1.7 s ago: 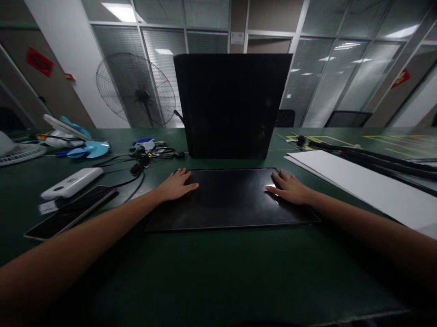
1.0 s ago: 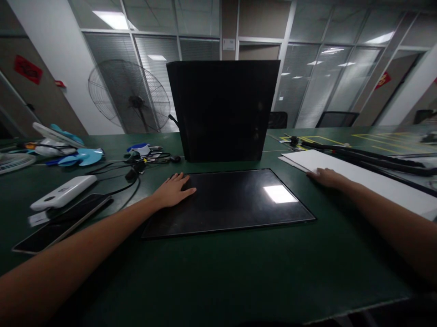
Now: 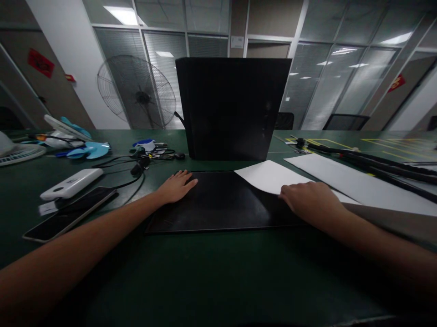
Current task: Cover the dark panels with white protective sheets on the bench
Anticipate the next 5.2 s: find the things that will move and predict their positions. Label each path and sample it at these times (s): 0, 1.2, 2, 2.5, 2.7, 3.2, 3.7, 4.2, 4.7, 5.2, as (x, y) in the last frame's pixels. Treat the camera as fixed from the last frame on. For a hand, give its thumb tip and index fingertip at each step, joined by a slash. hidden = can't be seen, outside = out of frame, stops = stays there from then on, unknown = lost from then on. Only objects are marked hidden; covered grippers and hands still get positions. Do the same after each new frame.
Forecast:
opaque white sheet: (311, 189) (237, 197) (233, 197) (233, 197) (233, 197) hidden hidden hidden hidden hidden
translucent white sheet: (365, 185) (365, 185) (365, 188) (350, 187) (301, 190) (252, 197) (237, 197) stops
left hand: (197, 180)/(192, 175) (194, 182)/(193, 171) (191, 185)/(196, 177) (192, 184)/(195, 177) (194, 178)/(195, 176) (196, 185)/(194, 173) (192, 181)/(193, 177) (193, 185)/(196, 183) (196, 183)/(196, 175) (200, 184)/(199, 175)
right hand: (282, 195)/(287, 198) (265, 234)/(246, 224) (316, 176)/(321, 179) (302, 181)/(307, 183) (277, 202)/(276, 202) (263, 232)/(245, 209) (280, 183)/(284, 179) (276, 190)/(280, 179) (280, 188)/(279, 178) (280, 189)/(280, 178)

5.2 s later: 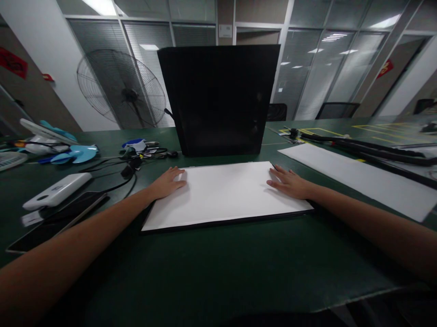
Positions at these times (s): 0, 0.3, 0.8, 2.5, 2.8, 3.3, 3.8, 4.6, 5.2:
translucent white sheet: (352, 174) (352, 174) (352, 174) (356, 175) (358, 172) (348, 169) (268, 186) (226, 193) (224, 195)
left hand: (185, 182)/(186, 172) (187, 182)/(185, 172) (187, 179)/(185, 172) (171, 177)/(174, 170) (170, 178)/(175, 170) (169, 178)/(174, 171) (172, 171)/(174, 172) (174, 179)/(173, 170) (171, 178)/(172, 170)
right hand: (268, 181)/(269, 170) (267, 185)/(269, 170) (265, 181)/(274, 170) (314, 169)/(319, 169) (321, 165)/(322, 166) (307, 161)/(314, 164) (251, 211)/(249, 202) (274, 172)/(280, 164) (269, 176)/(272, 167)

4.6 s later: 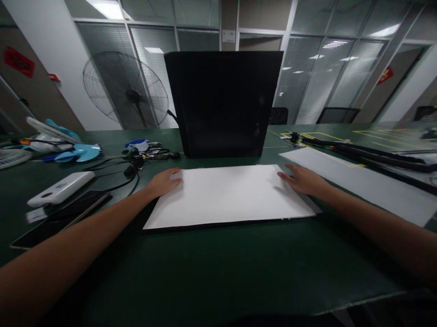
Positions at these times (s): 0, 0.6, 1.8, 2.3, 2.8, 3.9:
translucent white sheet: (356, 179) (356, 179) (356, 179) (358, 180) hidden (239, 194)
right hand: (278, 173)/(283, 166) (274, 178)/(276, 169) (276, 179)/(271, 171) (301, 169)/(309, 163) unknown

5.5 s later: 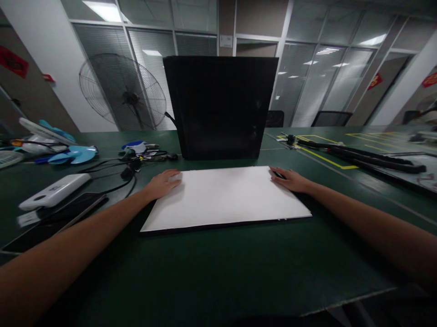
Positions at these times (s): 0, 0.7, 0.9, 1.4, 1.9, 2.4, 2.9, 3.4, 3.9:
dark glossy panel: (225, 198) (225, 198) (225, 198) (225, 198) (225, 198) (225, 198) (224, 194) (224, 186) (227, 177)
translucent white sheet: (225, 195) (225, 194) (225, 194) (225, 194) (225, 194) (225, 194) (224, 189) (221, 178) (224, 168)
left hand: (179, 180)/(180, 174) (179, 182)/(179, 173) (180, 181)/(180, 173) (179, 182)/(179, 174) (177, 182)/(179, 174) (177, 182)/(180, 174) (178, 181)/(180, 174) (169, 164)/(178, 174) unknown
right hand: (272, 178)/(269, 169) (272, 191)/(264, 175) (274, 217)/(252, 188) (274, 224)/(250, 197) (271, 226)/(247, 198) (269, 223)/(249, 216) (274, 217)/(261, 217) (282, 190)/(271, 187) (299, 163)/(290, 162)

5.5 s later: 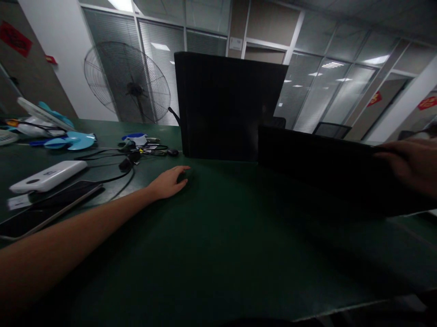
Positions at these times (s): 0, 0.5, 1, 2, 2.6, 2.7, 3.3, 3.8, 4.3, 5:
dark glossy panel: hidden (323, 171) (263, 189) (226, 196) (235, 197) (235, 197) (225, 192) stops
translucent white sheet: hidden hidden (348, 186) (348, 186) (348, 186) (348, 186) (359, 190) (345, 190) (324, 195) (258, 196)
left hand: (188, 182)/(190, 169) (186, 182)/(188, 169) (174, 158)/(178, 163) (181, 177)/(177, 172) (204, 185)/(208, 176) (205, 185)/(207, 175) (198, 183)/(199, 172) (197, 181)/(199, 171) (196, 178)/(195, 170) (199, 187)/(198, 169)

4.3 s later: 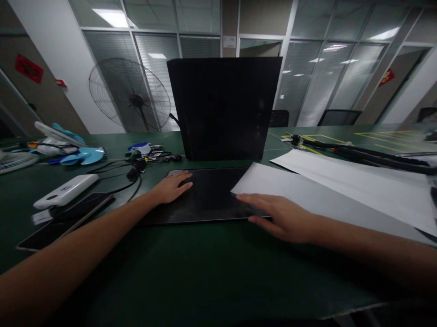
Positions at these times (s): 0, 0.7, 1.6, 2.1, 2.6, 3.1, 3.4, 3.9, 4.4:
dark glossy panel: (215, 193) (215, 193) (215, 193) (215, 193) (215, 193) (215, 193) (220, 197) (225, 196) (225, 196)
translucent white sheet: (358, 183) (358, 183) (358, 183) (358, 183) (358, 183) (355, 181) (355, 182) (306, 188) (267, 193)
translucent white sheet: (307, 196) (246, 200) (217, 197) (219, 194) (218, 194) (218, 193) stops
left hand: (191, 184)/(192, 175) (195, 192)/(194, 174) unknown
right hand: (253, 221)/(236, 198) (255, 236)/(235, 202) (258, 215)/(246, 205) (263, 221)/(245, 203) (266, 198)/(254, 187) (296, 171)/(300, 165) (298, 169)/(301, 171) (273, 181)/(278, 180) (258, 196)/(255, 188)

